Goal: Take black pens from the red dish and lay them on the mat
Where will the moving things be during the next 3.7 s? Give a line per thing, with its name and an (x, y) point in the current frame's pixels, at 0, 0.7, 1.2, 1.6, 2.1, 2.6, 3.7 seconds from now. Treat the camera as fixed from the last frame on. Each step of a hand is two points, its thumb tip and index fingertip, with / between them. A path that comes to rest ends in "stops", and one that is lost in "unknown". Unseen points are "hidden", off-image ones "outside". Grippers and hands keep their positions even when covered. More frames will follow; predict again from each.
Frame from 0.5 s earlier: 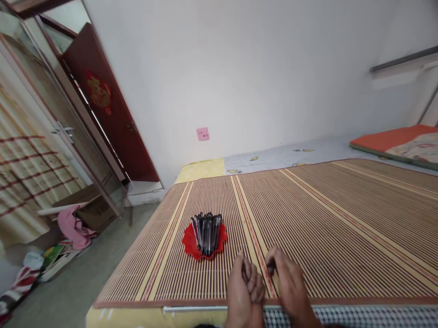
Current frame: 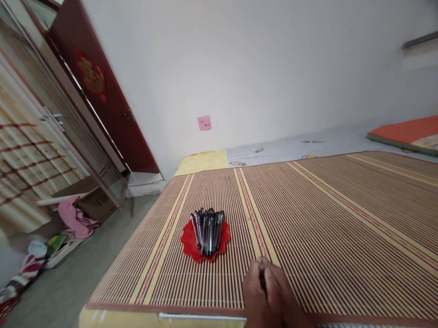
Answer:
left hand: (267, 271)/(267, 275) (229, 243)/(249, 242) (240, 247)/(242, 266) (226, 243)/(246, 235) (229, 243)/(248, 244) (236, 245)/(246, 255) (250, 253)/(246, 269)
right hand: (264, 278)/(263, 264) (299, 239)/(267, 236) (288, 241)/(284, 269) (298, 238)/(266, 234) (300, 238)/(278, 246) (297, 238)/(277, 251) (282, 240)/(286, 260)

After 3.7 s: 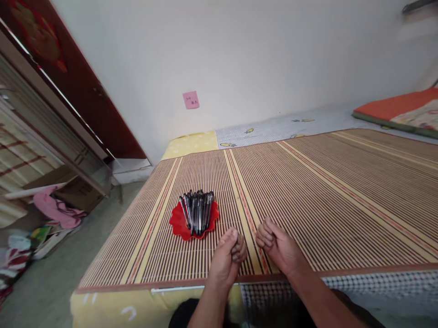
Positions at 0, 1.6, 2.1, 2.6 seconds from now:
left hand: (237, 230)/(233, 244) (241, 233)/(243, 256) (225, 209)/(231, 232) (224, 209)/(230, 231)
right hand: (267, 215)/(270, 233) (260, 225)/(248, 238) unknown

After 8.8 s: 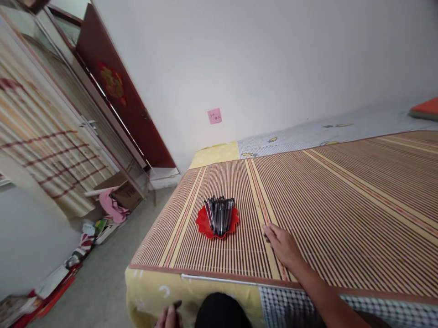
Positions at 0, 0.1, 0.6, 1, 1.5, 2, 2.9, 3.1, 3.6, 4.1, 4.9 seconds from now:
black pen with clear barrel: hidden hidden hidden hidden (214, 214) (197, 211) (192, 216) (191, 216) (192, 212) (204, 207) (206, 209)
black pen cap: hidden hidden hidden hidden hidden (189, 200) (182, 209) (181, 209) (184, 204) (197, 197) (201, 199)
right hand: (264, 226)/(267, 239) (264, 226)/(266, 239) (263, 226)/(270, 239) (262, 228)/(270, 240) (261, 228)/(269, 240) (262, 228)/(268, 240) (235, 218)/(231, 212) (223, 219)/(219, 215) (214, 222)/(213, 221) (225, 189)/(223, 190) (214, 186)/(212, 196)

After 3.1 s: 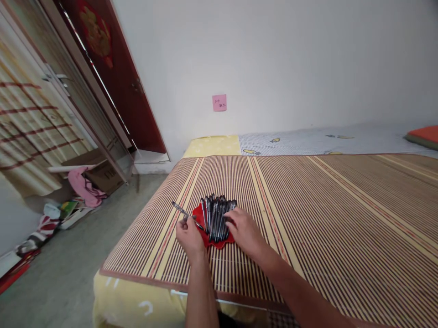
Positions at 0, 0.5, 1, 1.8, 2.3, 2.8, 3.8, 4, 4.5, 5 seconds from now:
black pen with clear barrel: (188, 216) (190, 212) (203, 206) stops
black pen cap: (176, 206) (180, 201) (196, 193) (200, 196) (199, 196) stops
left hand: (190, 217)/(190, 218) (193, 215)/(192, 216) (203, 210)/(205, 210) stops
right hand: (227, 224)/(221, 218) (215, 225)/(213, 224) (229, 187)/(225, 188) (218, 183)/(212, 194) (222, 187)/(214, 198) unknown

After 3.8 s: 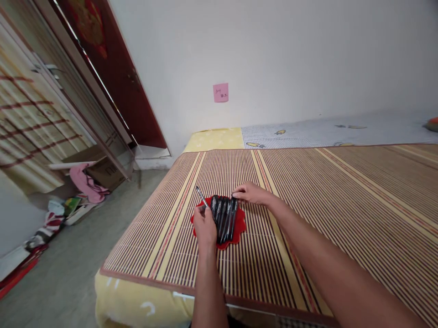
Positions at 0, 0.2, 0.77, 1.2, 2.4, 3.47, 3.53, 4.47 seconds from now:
black pen with clear barrel: (206, 205) (205, 204) (206, 204) (206, 204) (228, 195) (282, 240) (282, 244) outside
black pen cap: (199, 191) (198, 191) (198, 190) (198, 190) (222, 180) (284, 222) (285, 224) outside
left hand: (207, 207)/(208, 208) (207, 207)/(208, 208) (207, 206)/(207, 207) (207, 206)/(207, 208) (233, 202)/(231, 202) (287, 259)/(281, 251) (286, 270)/(278, 261) outside
right hand: (232, 197)/(236, 201) (236, 195)/(233, 195) (240, 195)/(235, 193) (233, 193)/(227, 189) (285, 215)/(276, 214) (276, 225)/(275, 231) (276, 226)/(276, 232) outside

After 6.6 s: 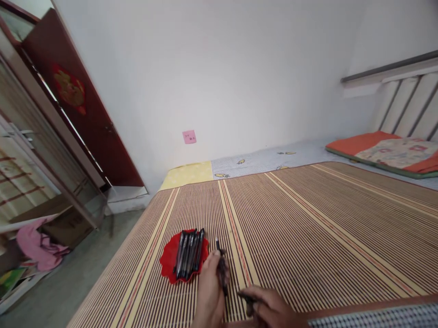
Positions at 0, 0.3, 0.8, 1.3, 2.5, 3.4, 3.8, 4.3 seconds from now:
black pen with clear barrel: (222, 268) (213, 251) (225, 256) (220, 259) (226, 271) (219, 260) stops
black pen cap: (246, 297) (240, 241) (218, 229) (213, 238) (213, 237) (208, 236) stops
left hand: (222, 249)/(222, 256) (214, 238)/(215, 244) (225, 250)/(229, 257) (220, 252)/(225, 259) (226, 264)/(233, 263) (218, 253)/(225, 258) stops
right hand: (252, 302)/(241, 288) (237, 243)/(234, 242) (215, 231)/(215, 233) (214, 233)/(215, 236) (217, 242)/(213, 234) (207, 243)/(206, 239) (211, 242)/(208, 240) (208, 242)/(207, 232)

